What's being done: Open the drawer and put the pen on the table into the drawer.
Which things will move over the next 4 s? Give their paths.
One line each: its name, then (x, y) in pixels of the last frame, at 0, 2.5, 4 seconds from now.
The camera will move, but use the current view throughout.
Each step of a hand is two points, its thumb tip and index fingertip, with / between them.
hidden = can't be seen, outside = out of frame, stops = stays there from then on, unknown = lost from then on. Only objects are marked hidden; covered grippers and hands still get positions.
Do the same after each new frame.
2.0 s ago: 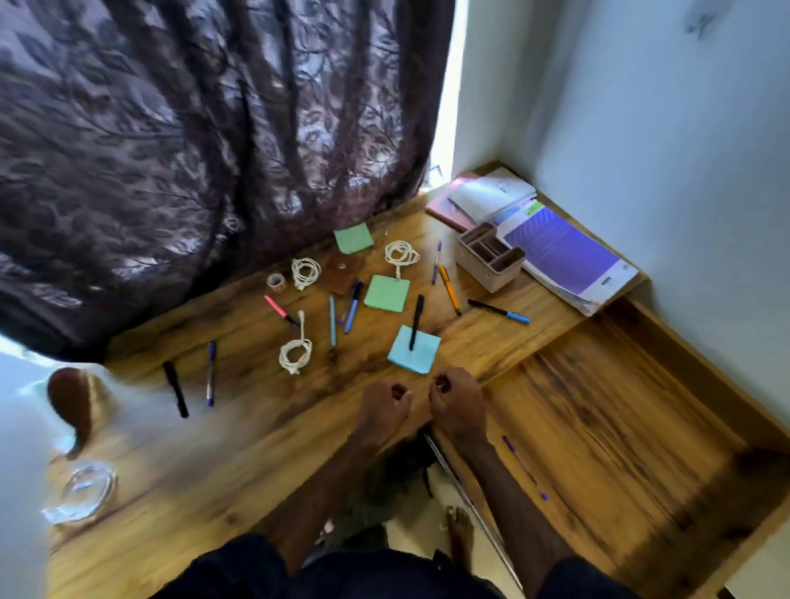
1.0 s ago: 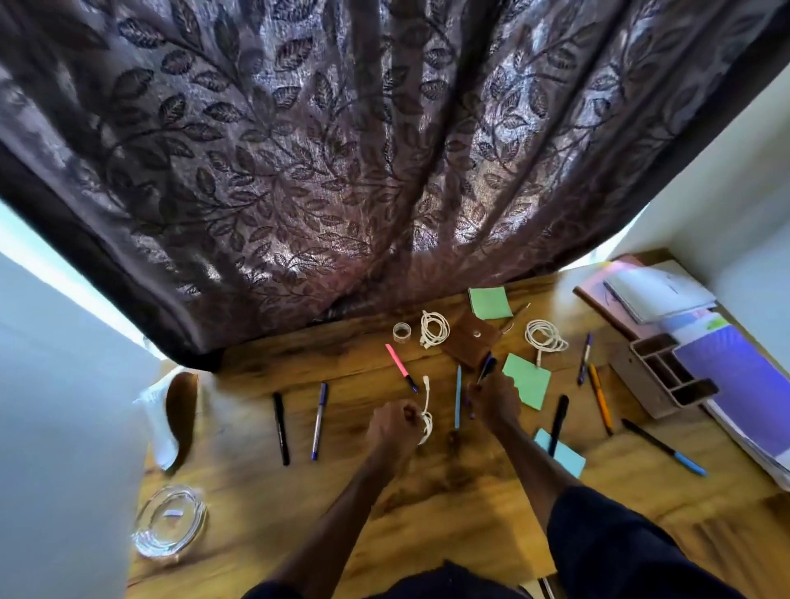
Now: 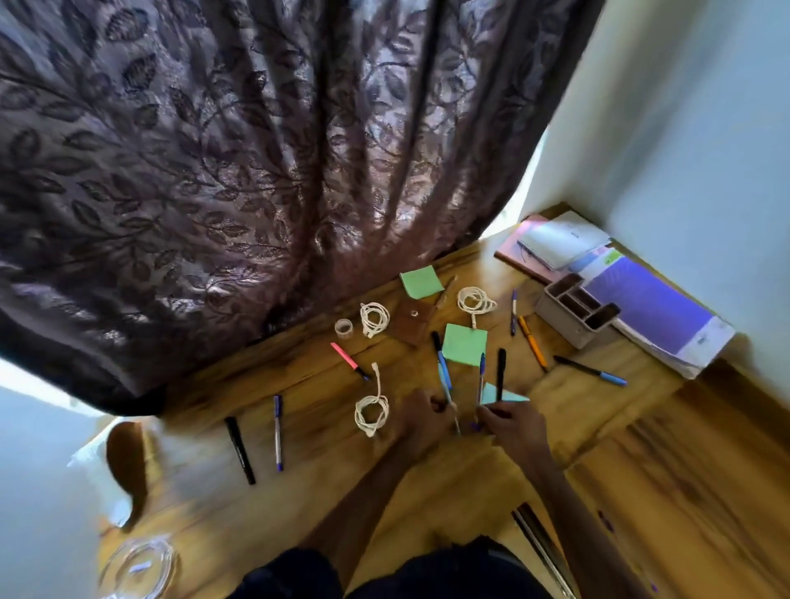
teal pen: (451, 400) (658, 538) (659, 544)
slim blue-capped ballpoint pen: (480, 390) (647, 535) (646, 533)
left hand: (456, 402)/(448, 409) (656, 555)/(648, 564) (625, 547)/(615, 546)
right hand: (477, 405)/(484, 424) (672, 562)/(673, 568) (654, 569)/(651, 566)

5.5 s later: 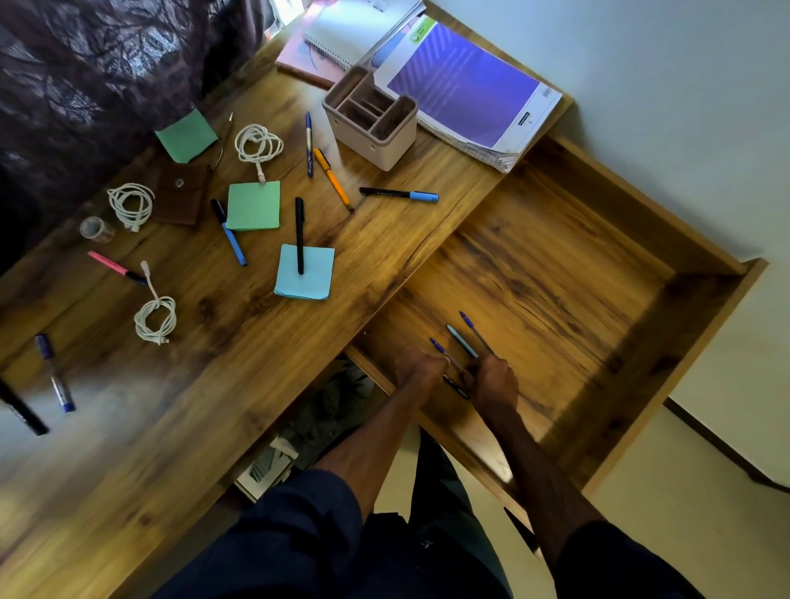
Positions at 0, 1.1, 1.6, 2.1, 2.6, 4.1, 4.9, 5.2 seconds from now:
thin gold-brown pen: (225, 140) (225, 140) (225, 140) (225, 140) (225, 140) (215, 127) (244, 179) (384, 284)
blue and white pen: (309, 143) (309, 143) (309, 143) (309, 143) (309, 143) (278, 143) (305, 223) (411, 314)
left hand: (448, 362)/(434, 360) (438, 356)/(431, 358) (431, 354)/(426, 354) (435, 348)/(431, 349) (313, 298)/(315, 305) (224, 160)/(213, 154) (257, 182)/(259, 194) (394, 292)/(393, 303)
right hand: (466, 374)/(466, 376) (470, 361)/(473, 362) (486, 347)/(482, 347) (478, 336)/(484, 335) (337, 289)/(347, 289) (270, 137)/(281, 159) (302, 213)/(304, 222) (412, 305)/(412, 320)

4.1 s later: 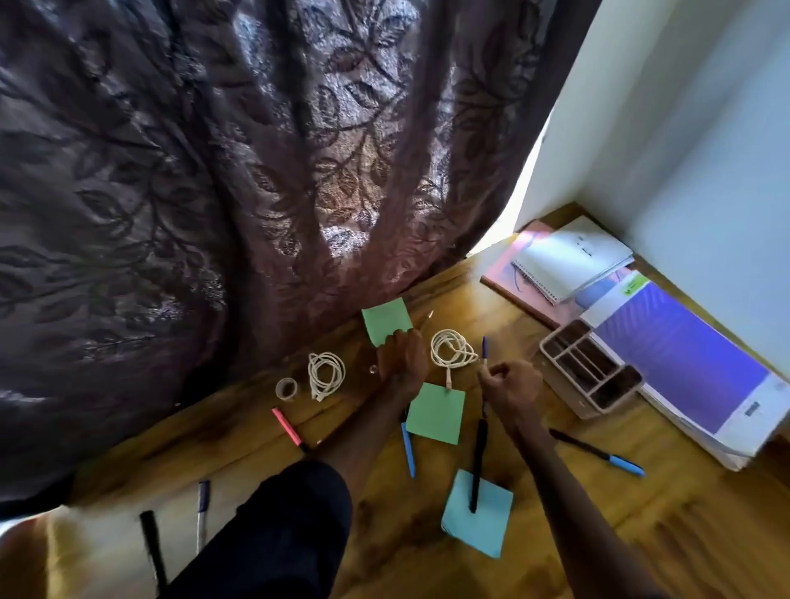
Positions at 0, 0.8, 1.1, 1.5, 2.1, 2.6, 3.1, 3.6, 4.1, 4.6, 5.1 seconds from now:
thin gold-brown pen: (421, 329) (470, 427) outside outside outside outside hidden hidden hidden outside outside
blue and white pen: (485, 371) (525, 499) outside outside outside outside outside stops
black pen with blue cap: (597, 453) (597, 453) (597, 453) (597, 453) (597, 453) (597, 453) (597, 453) (598, 457) (628, 527) outside outside
black pen: (478, 466) (478, 466) (478, 466) (478, 466) (478, 466) (478, 466) (478, 466) (478, 466) (475, 456) outside outside
left hand: (420, 360)/(413, 352) (484, 441)/(477, 445) outside outside outside outside outside (556, 486)/(536, 500) (491, 466)/(466, 451) outside outside
right hand: (481, 365)/(486, 389) (528, 494)/(527, 504) outside outside outside outside outside (608, 474)/(604, 458) (623, 538)/(627, 523) outside outside

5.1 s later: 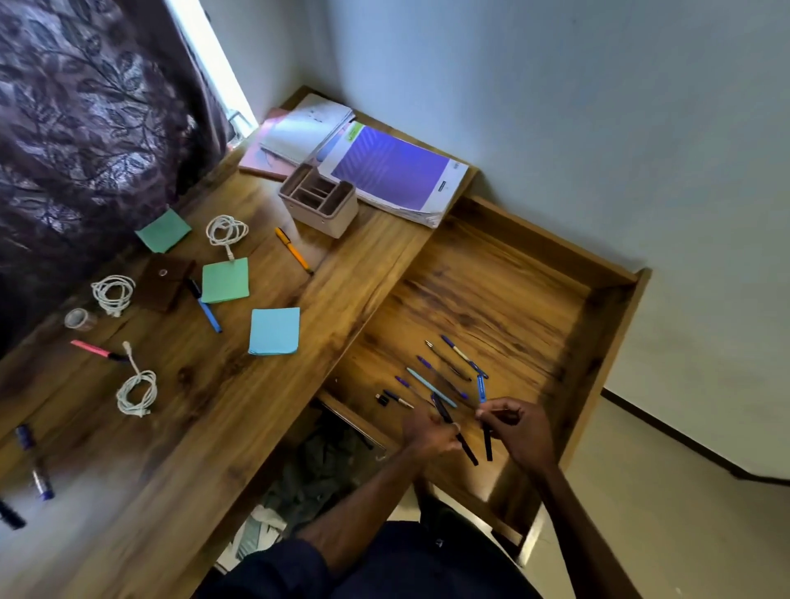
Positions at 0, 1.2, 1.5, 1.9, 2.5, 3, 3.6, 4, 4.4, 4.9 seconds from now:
black pen with blue cap: (485, 417) (481, 445) (480, 443) stops
black pen: (456, 430) (467, 448) (466, 448) (473, 454) hidden hidden hidden hidden hidden hidden
blue marker with black cap: (204, 305) (204, 305) (204, 305) (204, 305) (204, 305) (204, 305) (202, 303) (148, 343) (94, 384) (170, 364)
clear pen with indigo cap: (35, 462) (35, 462) (35, 462) (35, 462) (35, 462) (35, 462) (35, 462) (35, 462) (31, 457) (130, 379)
left hand: (462, 432)/(457, 429) (475, 444)/(476, 453) (471, 447)/(467, 452) (469, 436)/(458, 438) (318, 385)/(316, 398) (135, 404)/(150, 408) (89, 383)/(101, 389) (80, 391)/(85, 397) (16, 466)/outside (121, 394)/(128, 401)
right hand: (479, 415)/(481, 409) (482, 443)/(481, 439) (482, 444)/(480, 442) (486, 431)/(482, 426) (342, 377)/(337, 368) (211, 375)/(207, 367) (208, 325)/(223, 318) (158, 371)/(164, 366) (112, 412)/(115, 404) (179, 397)/(188, 394)

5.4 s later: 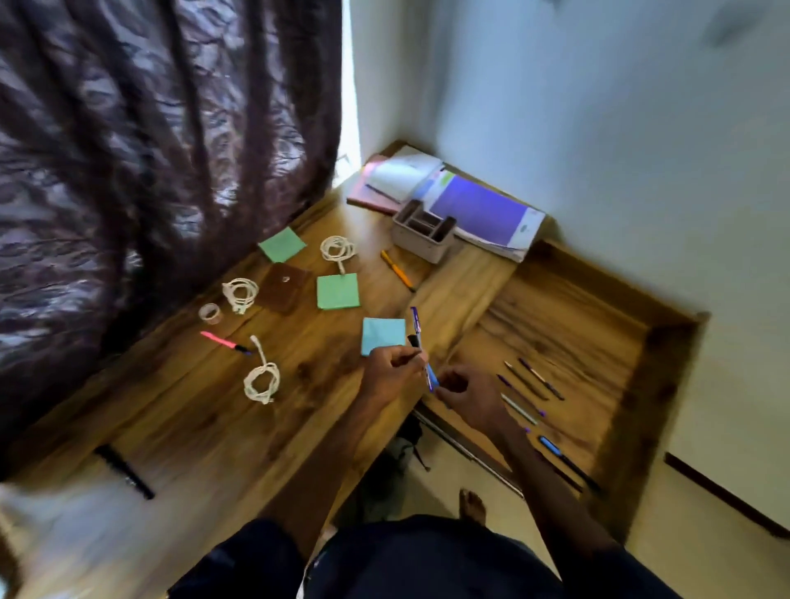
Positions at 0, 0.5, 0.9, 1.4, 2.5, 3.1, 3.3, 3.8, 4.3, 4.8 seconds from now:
blue marker with black cap: (423, 364) (567, 412) (580, 449) stops
clear pen with indigo cap: (421, 343) (510, 386) (535, 418) (533, 422) (571, 442) (566, 440) (566, 438) stops
left hand: (424, 358)/(421, 359) (530, 396)/(521, 396) (555, 426)/(547, 424) (553, 429)/(546, 429) (556, 438)/(556, 438) (544, 441)/(545, 447) (541, 443)/(538, 446) (529, 443)/(528, 447) (426, 395)/(431, 393) (219, 470)/(220, 466)
right hand: (435, 393)/(439, 392) (572, 423)/(571, 421) (585, 451)/(585, 449) (581, 450)/(582, 449) (584, 440)/(586, 436) (581, 439)/(579, 440) (585, 439)/(582, 439) (573, 424)/(572, 427) (454, 382)/(452, 375) (267, 437)/(264, 422)

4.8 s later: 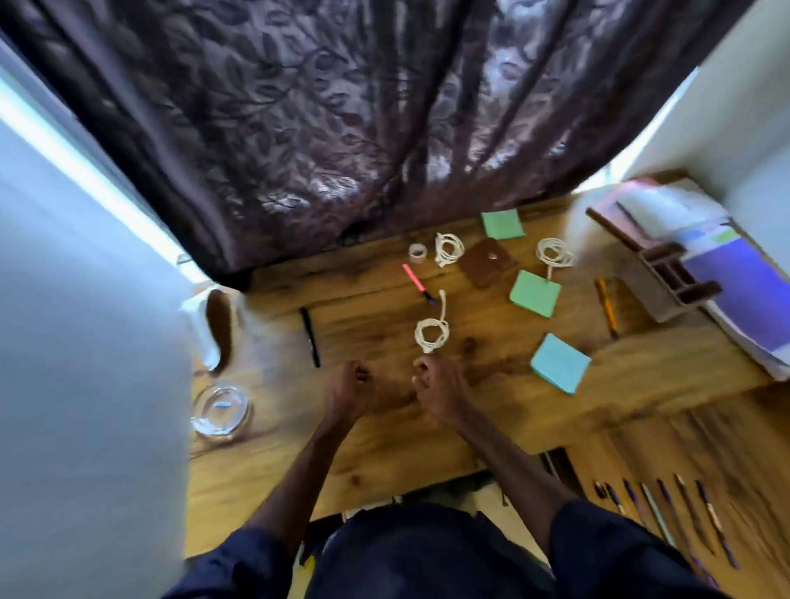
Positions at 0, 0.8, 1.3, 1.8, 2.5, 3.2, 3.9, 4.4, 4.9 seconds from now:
black marker pen: (310, 337) (329, 321) (363, 307) (455, 318) (690, 503) (734, 572) outside outside outside
pink pen with dark cap: (418, 283) (414, 281) (411, 264) (511, 303) (777, 548) outside outside stops
left hand: (369, 380)/(370, 377) (332, 321)/(326, 328) (363, 311)/(368, 320) (459, 319)/(453, 327) (709, 513)/(689, 505) (755, 585)/(741, 583) (768, 591)/(769, 590) outside (722, 589)/(733, 597)
right hand: (416, 380)/(418, 367) (416, 290)/(423, 286) (414, 275)/(420, 280) (525, 290)/(520, 302) outside/(767, 550) outside outside outside outside

